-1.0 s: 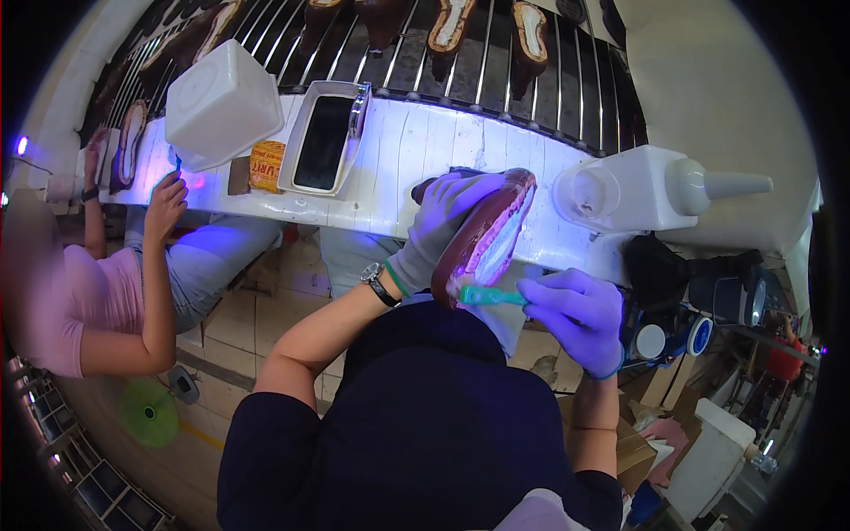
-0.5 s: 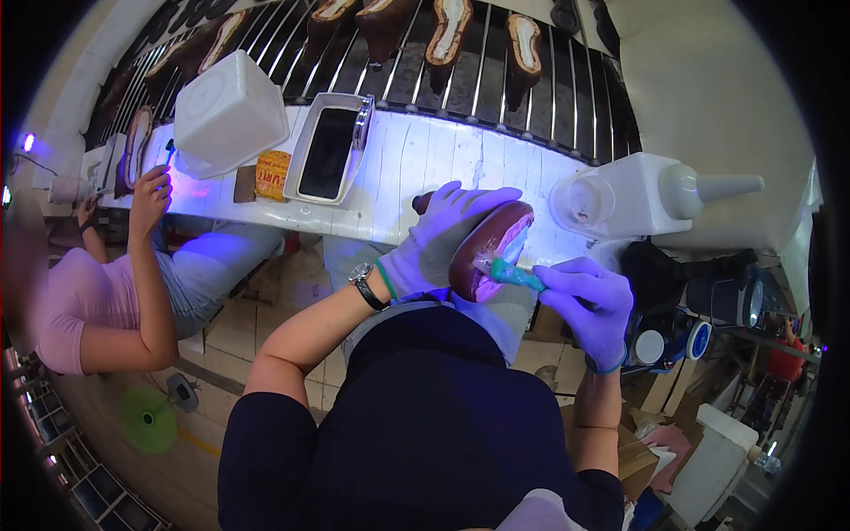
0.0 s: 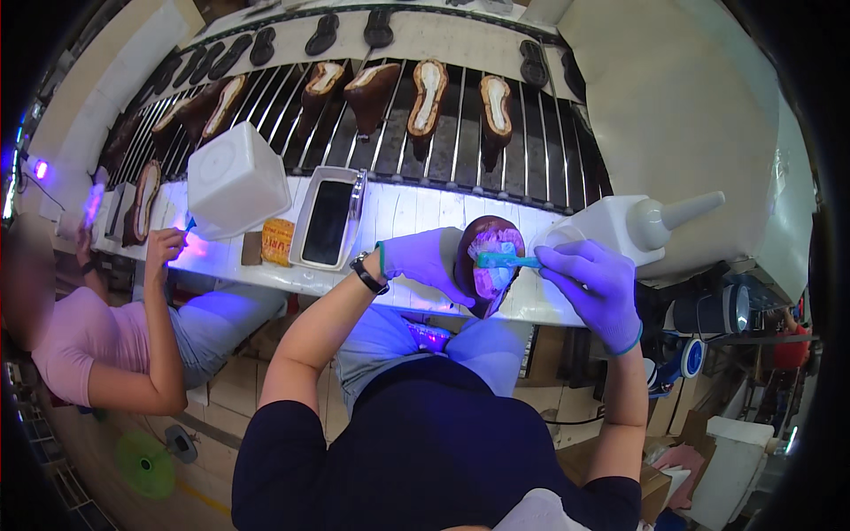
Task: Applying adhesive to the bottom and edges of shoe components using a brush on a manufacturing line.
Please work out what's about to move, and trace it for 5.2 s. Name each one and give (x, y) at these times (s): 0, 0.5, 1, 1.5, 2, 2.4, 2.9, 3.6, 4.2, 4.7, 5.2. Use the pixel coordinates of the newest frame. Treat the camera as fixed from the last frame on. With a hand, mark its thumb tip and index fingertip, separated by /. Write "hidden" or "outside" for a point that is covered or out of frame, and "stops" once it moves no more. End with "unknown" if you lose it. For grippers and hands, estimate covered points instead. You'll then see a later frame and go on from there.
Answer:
brown leather ankle boot: (485, 263) (492, 249) (440, 228) (414, 269) (455, 268) (458, 265) (466, 268) (454, 267) (453, 259) (459, 287) (467, 333)
green toothbrush: (510, 262) (526, 208) (566, 266) (560, 263) (527, 286) (511, 259) (517, 195) (511, 252) (509, 292) (517, 318) (516, 312)
left hand: (464, 309)/(493, 259) (464, 276)/(490, 251) (433, 249)/(440, 216) (388, 228)/(423, 234) (435, 215)/(455, 217) (445, 218)/(459, 213) (478, 262)/(461, 218) (451, 229)/(462, 216) (440, 203)/(453, 209) (462, 222)/(481, 233) (499, 290)/(520, 292)
right hand: (547, 275)/(544, 253) (563, 230)/(559, 211) (573, 287)/(578, 284) (569, 279)/(560, 280) (556, 305)/(549, 281) (543, 282)/(537, 260) (548, 229)/(543, 206) (549, 263)/(539, 246) (548, 294)/(535, 277) (554, 317)/(537, 299) (549, 308)/(530, 290)

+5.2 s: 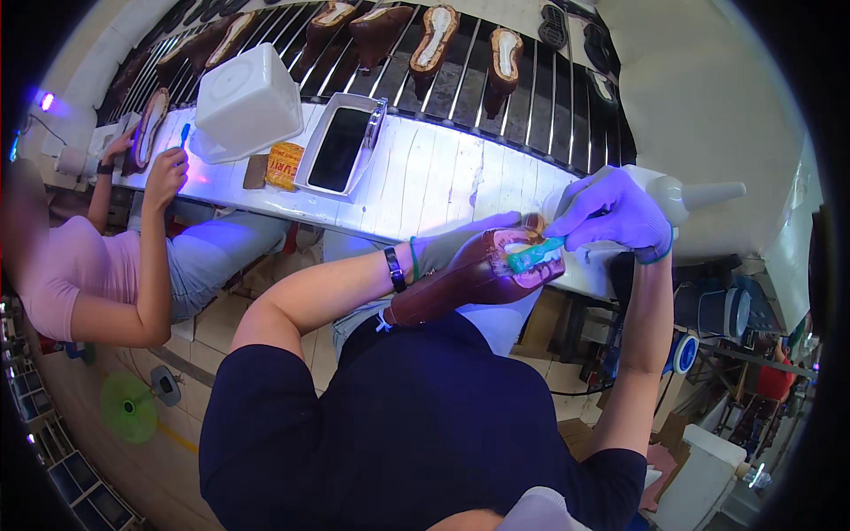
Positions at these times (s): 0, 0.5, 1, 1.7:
green toothbrush: (537, 252) (543, 253) (535, 234) (546, 260)
left hand: (518, 230)/(538, 238) (526, 294)/(533, 308) (536, 274)/(545, 244) (503, 233)/(526, 237)

